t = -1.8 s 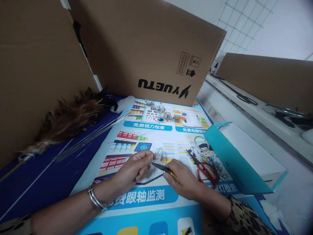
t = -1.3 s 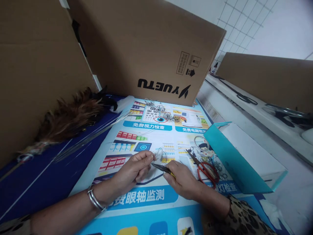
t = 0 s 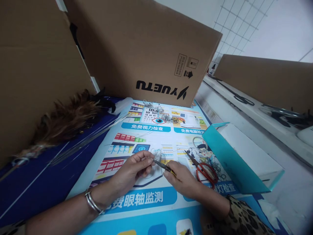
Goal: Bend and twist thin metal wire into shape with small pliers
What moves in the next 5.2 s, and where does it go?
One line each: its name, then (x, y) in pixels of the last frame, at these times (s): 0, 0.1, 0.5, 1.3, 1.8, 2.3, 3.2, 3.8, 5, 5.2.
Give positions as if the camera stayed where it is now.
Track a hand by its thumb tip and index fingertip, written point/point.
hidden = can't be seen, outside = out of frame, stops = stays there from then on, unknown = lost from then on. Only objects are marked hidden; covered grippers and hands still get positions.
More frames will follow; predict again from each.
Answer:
small yellow-handled pliers: (168, 168) (168, 168) (167, 167) (168, 166) (168, 168) (167, 170) (166, 171) (165, 176) (163, 174) (165, 170)
left hand: (153, 159)/(153, 159) (152, 158)/(153, 159) (152, 158)/(153, 158) (152, 155)/(153, 160) (151, 154)/(153, 160) (151, 155)/(154, 160) (153, 156)/(154, 161) (153, 160)/(154, 170) (150, 158)/(153, 164) (148, 156)/(151, 161)
right hand: (165, 173)/(168, 174) (165, 174)/(168, 173) (165, 174)/(166, 169) (166, 171)/(167, 167) (165, 174)/(166, 171) (164, 175)/(165, 172) (164, 176)/(167, 175) (163, 182)/(165, 180) (161, 180)/(163, 179) (162, 177)/(166, 176)

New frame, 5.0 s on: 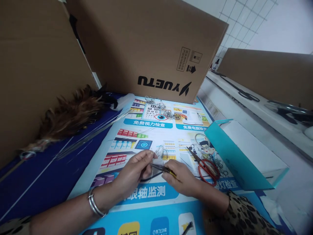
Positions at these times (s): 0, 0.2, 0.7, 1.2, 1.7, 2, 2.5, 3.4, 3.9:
small yellow-handled pliers: (166, 170) (167, 166) (169, 162) (172, 158) (179, 158) (178, 164) (175, 164) (173, 160) (171, 162)
thin metal wire eyeglass frame with black tips: (152, 170) (152, 168) (154, 168) (156, 171) (153, 175) stops
left hand: (153, 153)/(156, 160) (151, 152)/(154, 156) (154, 154)/(156, 160) (160, 163)/(159, 166) (158, 174)/(155, 179) (157, 176)/(155, 181) (159, 175)/(157, 181) (158, 179)/(159, 183) (157, 180)/(159, 183)
right hand: (164, 175)/(166, 175) (165, 172)/(169, 171) (165, 169)/(166, 166) (167, 166)/(168, 165) (180, 160)/(184, 159) (178, 169)/(182, 164) (176, 170)/(182, 166) (173, 166)/(178, 161) (172, 168)/(177, 164)

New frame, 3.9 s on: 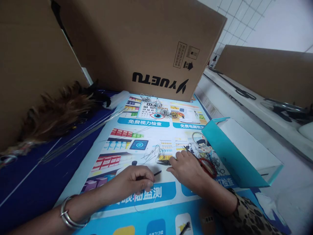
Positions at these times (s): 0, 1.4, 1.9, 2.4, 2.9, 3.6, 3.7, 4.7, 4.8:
thin metal wire eyeglass frame with black tips: (149, 178) (149, 178) (149, 177) (149, 177) (150, 175) (151, 176) (151, 176) (147, 169) (147, 169)
left hand: (153, 182)/(155, 185) (154, 183)/(154, 185) (154, 183)/(153, 185) (154, 181)/(152, 184) (150, 172)/(150, 178) (153, 175)/(152, 179) (153, 176)/(152, 180) (146, 156)/(152, 167) (146, 157)/(152, 167)
right hand: (169, 169)/(173, 164) (175, 164)/(177, 159) (174, 163)/(178, 160) (172, 168)/(175, 163) (165, 173)/(166, 176) (163, 173)/(167, 174) (163, 173)/(166, 174) (164, 168)/(164, 164) (164, 168)/(164, 164)

